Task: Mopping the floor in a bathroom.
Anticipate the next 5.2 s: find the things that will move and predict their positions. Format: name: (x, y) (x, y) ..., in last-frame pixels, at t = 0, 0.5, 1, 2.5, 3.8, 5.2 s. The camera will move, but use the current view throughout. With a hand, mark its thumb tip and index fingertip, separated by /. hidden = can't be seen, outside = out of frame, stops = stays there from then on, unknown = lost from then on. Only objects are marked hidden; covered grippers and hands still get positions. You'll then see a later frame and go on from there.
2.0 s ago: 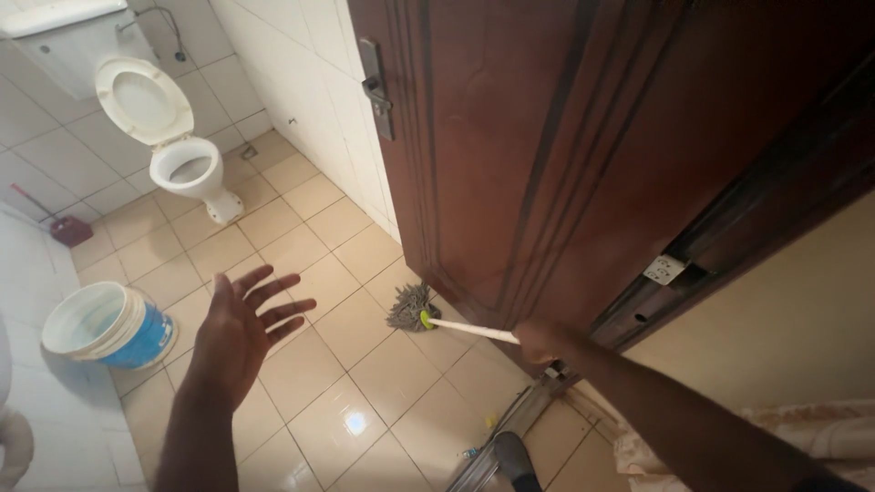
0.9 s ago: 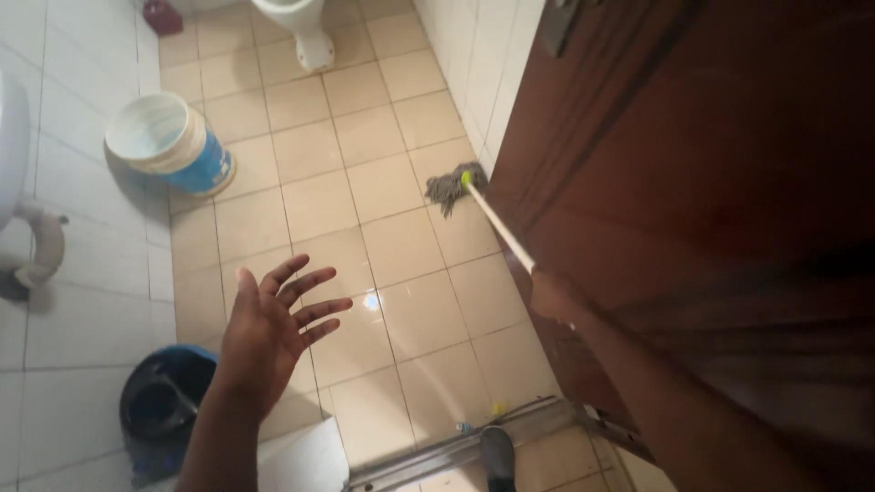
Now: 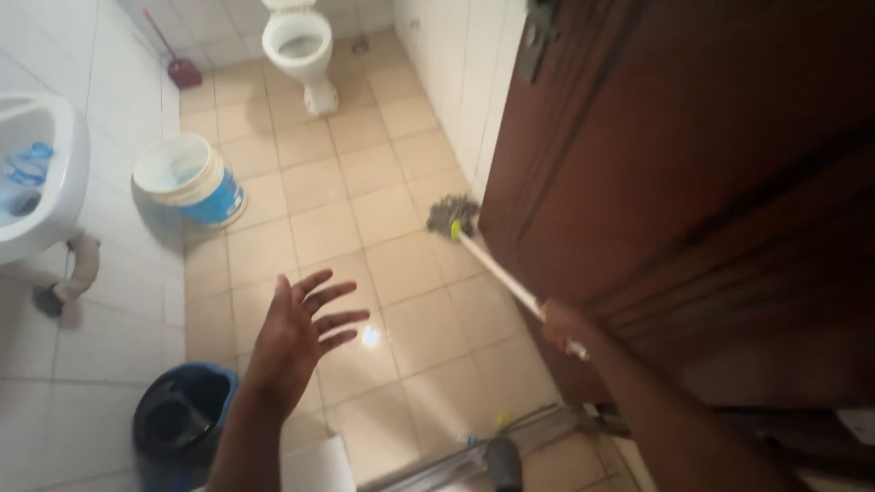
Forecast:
string mop with white handle: (495, 268) (528, 333) (490, 359) (565, 337) (386, 381) (441, 302)
left hand: (276, 276)/(331, 275) (218, 368)/(296, 346) (211, 399)/(292, 374) (240, 389)/(316, 366) (196, 361)/(283, 335) (227, 298)/(265, 287)
right hand: (551, 330)/(539, 310) (599, 365)/(597, 357) (570, 359)/(576, 357) (662, 330)/(667, 319) (458, 411)/(459, 404) (527, 321)/(530, 320)

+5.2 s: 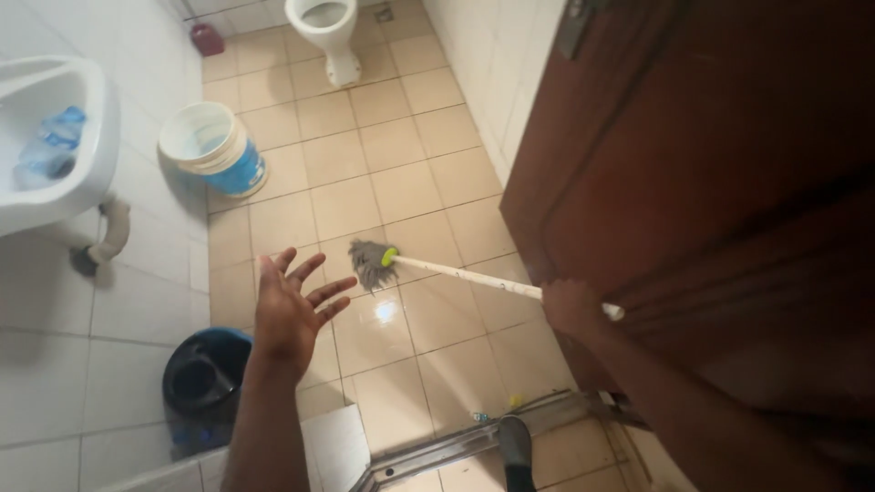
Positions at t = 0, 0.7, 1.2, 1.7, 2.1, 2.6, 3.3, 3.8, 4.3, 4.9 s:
string mop with white handle: (462, 275) (462, 277) (505, 331) (461, 287) (451, 261) (500, 313) (508, 337) (471, 236) (433, 174) (444, 175)
left hand: (261, 254)/(295, 246) (317, 238)/(348, 231) (392, 282)/(420, 268) (344, 261)/(372, 255) (320, 257)/(351, 256) (390, 282)/(418, 276) (295, 375)/(345, 350) (246, 217)/(299, 216) (225, 225)/(270, 231) (247, 198)/(291, 205)
right hand: (549, 299)/(552, 298) (567, 310)/(568, 315) (606, 364)/(593, 360) (542, 343)/(534, 332) (527, 315)/(527, 312) (592, 368)/(598, 375) (601, 416)/(593, 400) (541, 299)/(534, 290) (478, 218)/(479, 214) (498, 205)/(491, 202)

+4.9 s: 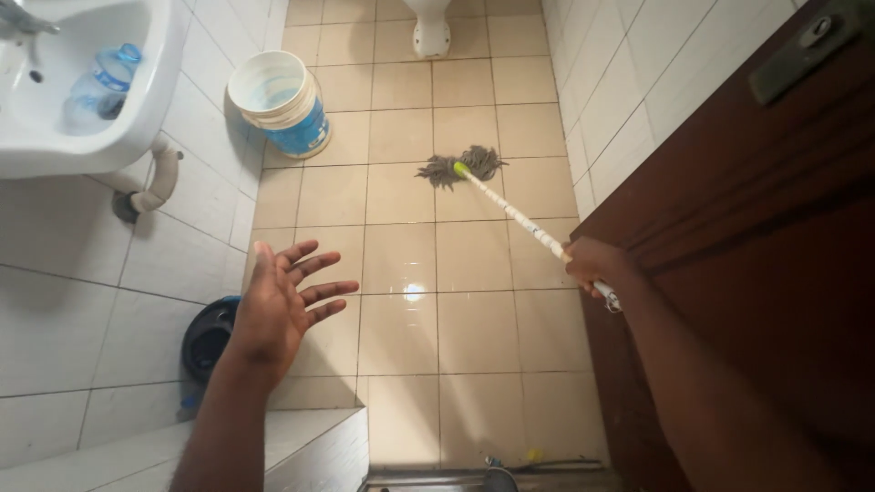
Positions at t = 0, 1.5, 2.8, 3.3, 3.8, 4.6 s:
string mop with white handle: (514, 213) (457, 467) outside (434, 486) (433, 372) (617, 414)
left hand: (254, 242)/(315, 245) outside outside outside outside/(315, 447) outside/(337, 469)
right hand: (575, 271)/(564, 259) outside outside outside (511, 451)/(512, 440) (785, 444)/(804, 437)

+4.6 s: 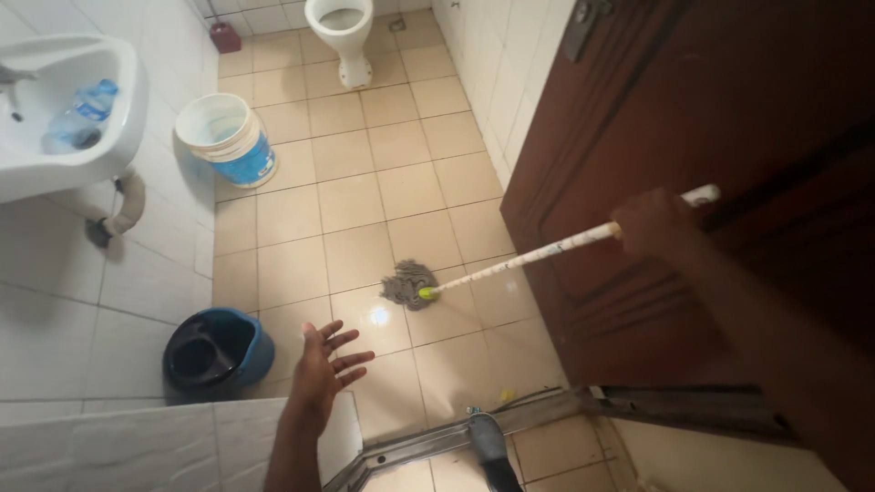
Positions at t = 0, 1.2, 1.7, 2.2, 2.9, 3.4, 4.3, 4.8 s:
string mop with white handle: (526, 258) (473, 246) (468, 247) (398, 303) (549, 243) (449, 305) (526, 290) (507, 302)
left hand: (306, 325)/(342, 326) (282, 306)/(317, 305) (268, 307)/(306, 304) (251, 305)/(294, 303) (276, 315)/(320, 310) (269, 328)/(315, 322) (294, 303)/(337, 300) (294, 298)/(337, 297)
right hand: (616, 234)/(625, 227) (559, 202)/(570, 187) (539, 197)/(554, 186) (456, 278)/(465, 273) (631, 191)/(642, 188) (521, 285)/(540, 278) (623, 274)/(643, 263) (588, 309)/(607, 306)

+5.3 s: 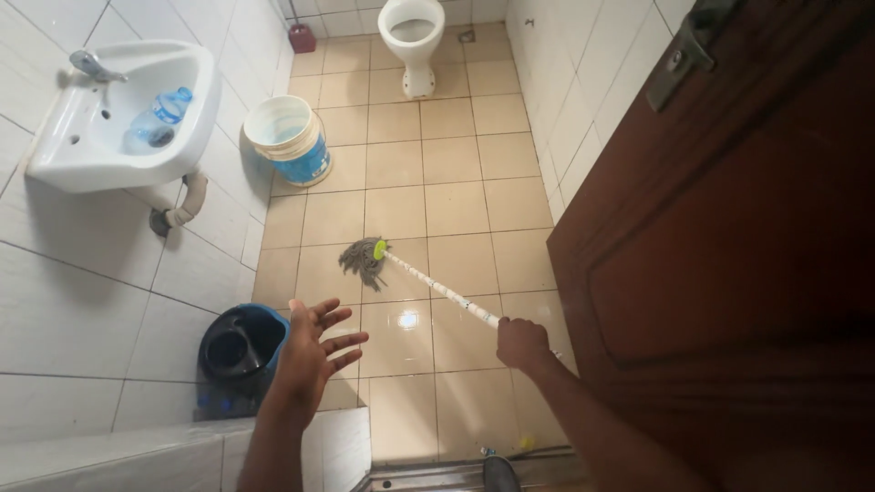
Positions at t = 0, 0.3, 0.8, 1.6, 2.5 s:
string mop with white handle: (440, 288) (462, 292) (517, 328) (422, 310) (427, 316)
left hand: (295, 301)/(338, 303) (315, 293)/(357, 297) (335, 286)/(377, 291) (271, 340)/(317, 334) (197, 391)/(294, 341)
right hand: (508, 339)/(510, 323) (554, 334)/(553, 328) (638, 361)/(629, 367) (489, 369)/(476, 351) (529, 292)/(470, 291)

